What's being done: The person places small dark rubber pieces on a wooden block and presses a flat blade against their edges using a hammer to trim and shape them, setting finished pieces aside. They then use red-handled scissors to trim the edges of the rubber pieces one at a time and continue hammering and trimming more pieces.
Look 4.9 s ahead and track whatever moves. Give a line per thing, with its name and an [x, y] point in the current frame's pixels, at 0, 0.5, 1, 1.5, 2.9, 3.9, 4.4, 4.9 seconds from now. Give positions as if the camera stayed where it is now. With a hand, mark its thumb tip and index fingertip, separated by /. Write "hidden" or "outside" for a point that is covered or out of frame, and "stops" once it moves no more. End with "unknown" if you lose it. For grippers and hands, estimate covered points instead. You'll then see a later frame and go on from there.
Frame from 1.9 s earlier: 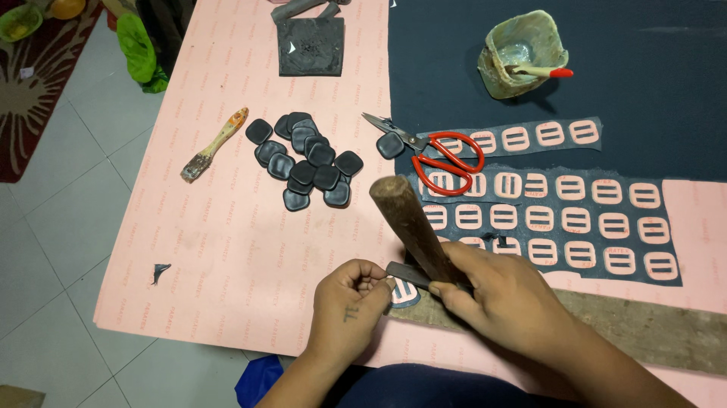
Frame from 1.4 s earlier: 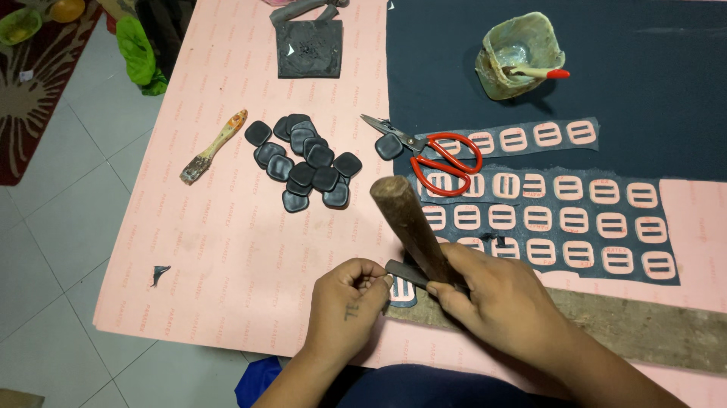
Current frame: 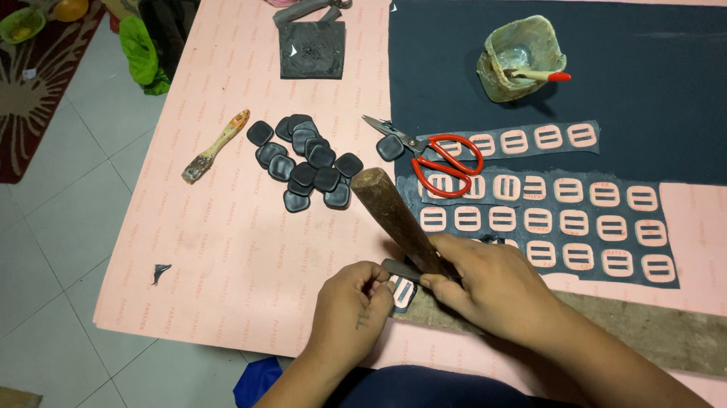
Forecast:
wooden-handled hammer: [404, 229] [409, 233] [416, 232] [418, 229] [415, 243] [411, 243] [423, 242] [434, 242]
right hand: [425, 284]/[426, 251] [426, 288]/[426, 257] [427, 289]/[427, 252] [429, 290]/[427, 257] [438, 297]/[430, 264] [432, 299]/[429, 270] [436, 301]/[434, 271] [437, 303]/[444, 282]

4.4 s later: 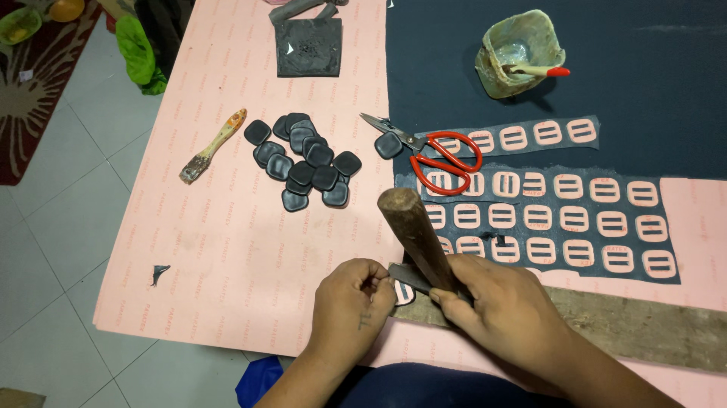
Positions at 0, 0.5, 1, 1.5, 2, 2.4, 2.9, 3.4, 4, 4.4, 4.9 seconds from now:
wooden-handled hammer: [423, 240] [433, 240] [431, 232] [428, 243] [421, 232] [433, 244] [397, 229] [393, 233] [382, 261] [539, 252] [493, 316]
left hand: [386, 281]/[383, 282] [388, 288]/[389, 286] [389, 284]/[392, 281] [388, 283]/[387, 281] [389, 286]/[385, 285] [383, 288]/[387, 285] [392, 290]/[392, 285] [393, 292]/[389, 287] [391, 295]/[387, 284] [392, 292]/[390, 286] [407, 314]/[400, 293]
right hand: [436, 299]/[434, 269] [437, 301]/[444, 280] [432, 294]/[449, 283] [437, 302]/[441, 278] [433, 292]/[442, 273] [431, 301]/[450, 284] [425, 279]/[418, 251] [422, 281]/[413, 251] [428, 294]/[416, 267] [487, 282]/[488, 255] [518, 312]/[490, 296]

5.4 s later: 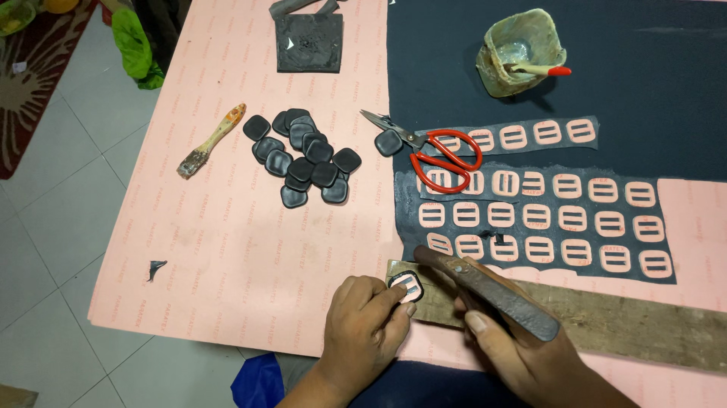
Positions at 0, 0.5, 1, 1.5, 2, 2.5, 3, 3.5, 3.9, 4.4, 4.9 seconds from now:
wooden-handled hammer: [500, 308] [454, 293] [439, 286] [486, 293] [467, 289] [470, 292] [477, 296] [488, 307] [501, 290] [509, 284] [497, 289]
black-edged pink slotted buckle piece: [407, 287] [404, 289] [403, 291] [404, 292] [405, 288] [405, 284] [405, 284] [405, 283] [389, 269] [331, 175] [331, 175]
left hand: [409, 307]/[403, 290] [411, 308]/[408, 294] [411, 309]/[404, 300] [404, 311]/[400, 291] [417, 308]/[397, 300] [400, 309]/[401, 283] [415, 307]/[401, 292] [428, 305]/[402, 296] [398, 286]/[382, 270] [379, 203]/[371, 190] [391, 156]/[383, 129]
right hand: [475, 320]/[464, 280] [446, 317]/[430, 274] [441, 312]/[424, 285] [476, 317]/[463, 291] [467, 321]/[455, 292] [473, 315]/[462, 292] [468, 318]/[460, 283] [474, 328]/[467, 295] [495, 298]/[483, 268] [503, 292]/[496, 256] [484, 300]/[481, 260]

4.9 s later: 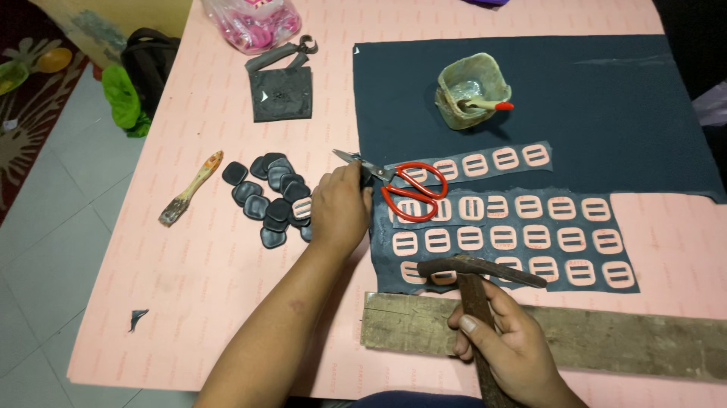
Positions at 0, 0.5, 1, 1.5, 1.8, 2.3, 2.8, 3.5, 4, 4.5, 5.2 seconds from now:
wooden-handled hammer: [477, 311] [438, 345] [435, 334] [451, 338] stops
red-handled scissors: [391, 179] [391, 179] [391, 179] [391, 179] [395, 181] [388, 228] [471, 211] [495, 205] [491, 256] [483, 311] [466, 316]
black rounded square piece: [363, 176] [335, 202] [299, 198] [308, 202] stops
dark strip with pink buckles: [474, 165] [474, 165] [474, 165] [474, 165] [474, 165] [474, 165] [474, 165] [450, 188] [410, 221] [371, 251] [391, 263]
small dark rubber scrap: hidden hidden hidden hidden hidden [328, 220] [295, 276] stops
left hand: [367, 189]/[357, 164] [340, 205]/[336, 189] [306, 205]/[300, 195] [377, 252]/[375, 244] [385, 255]/[381, 242] [358, 215]/[365, 215] [298, 295]/[271, 257] [401, 228]/[399, 188] [383, 256]/[390, 216] [375, 271]/[379, 217] [392, 291]/[398, 232]
right hand: [467, 322]/[462, 283] [444, 371]/[428, 320] [433, 360]/[419, 321] [412, 205]/[418, 183] [420, 207]/[425, 180] [424, 238]/[423, 220] [474, 239]/[495, 224] [472, 228]/[487, 216] [476, 289]/[481, 263] [483, 345]/[496, 325] [467, 348]/[467, 323]

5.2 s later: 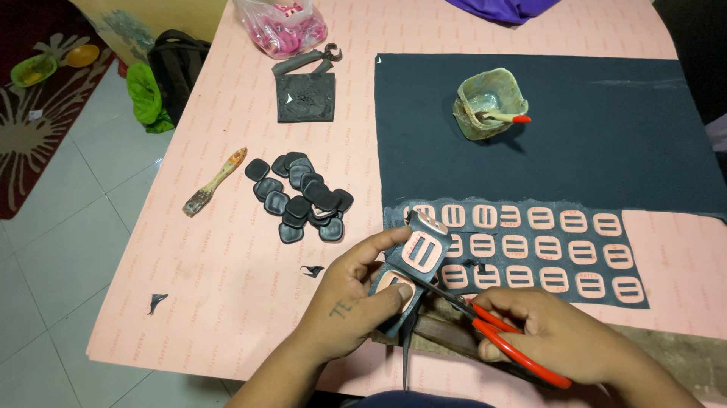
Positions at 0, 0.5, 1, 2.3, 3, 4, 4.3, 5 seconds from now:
red-handled scissors: [477, 317] [476, 323] [481, 333] [498, 331] [482, 334] [479, 331] [487, 328] [486, 350]
dark strip with pink buckles: [420, 252] [422, 256] [431, 242] [407, 254] [423, 277] [372, 258] [364, 259] [409, 280]
cut dark square with pink buckle: hidden hidden [384, 314] [354, 321] [354, 321] [354, 321] [354, 321] hidden
left hand: [404, 291]/[412, 234] [401, 301]/[411, 239] [380, 277]/[392, 252] [377, 288]/[394, 240] [394, 309]/[414, 264] [351, 272]/[358, 262] [351, 256]/[350, 240] [394, 320]/[407, 259]
right hand: [474, 351]/[474, 328] [476, 359]/[497, 357] [481, 373]/[501, 363] [509, 378]/[503, 338] [491, 392]/[490, 355] [493, 380]/[501, 356] [498, 388]/[504, 363] [508, 407]/[492, 354]

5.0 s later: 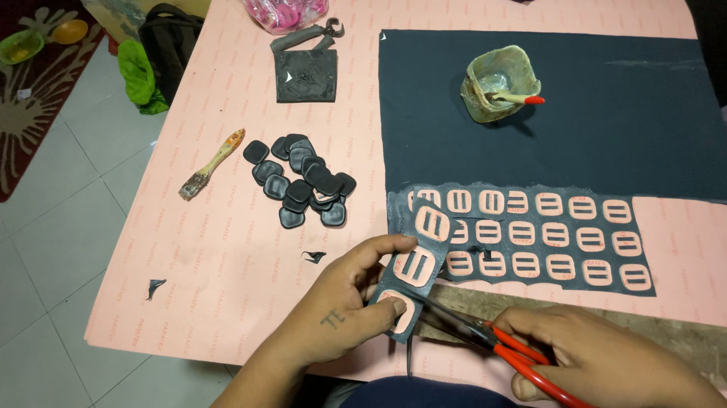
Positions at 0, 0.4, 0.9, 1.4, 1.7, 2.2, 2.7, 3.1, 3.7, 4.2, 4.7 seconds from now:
red-handled scissors: [488, 337] [484, 337] [483, 335] [473, 333] [489, 339] [515, 324] [490, 324] [488, 326] [487, 325] [473, 328] [510, 325]
dark strip with pink buckles: [413, 266] [421, 271] [420, 273] [411, 273] [374, 232] [365, 247] [413, 279] [416, 283] [413, 281] [402, 292] [344, 257]
left hand: [398, 307]/[412, 245] [405, 315]/[422, 250] [404, 316]/[420, 253] [391, 313]/[407, 252] [363, 296]/[366, 241] [356, 263]/[358, 229] [400, 298]/[416, 251] [402, 303]/[416, 253] [401, 302]/[411, 250] [389, 314]/[402, 260] [344, 295]/[342, 257]
right hand: [510, 393]/[494, 341] [502, 397]/[494, 348] [501, 383]/[504, 368] [517, 377]/[508, 366] [554, 390]/[512, 361] [519, 384]/[508, 337] [496, 380]/[488, 331] [494, 389]/[486, 340] [498, 351]/[498, 353] [487, 374]/[502, 350] [527, 368]/[526, 347]

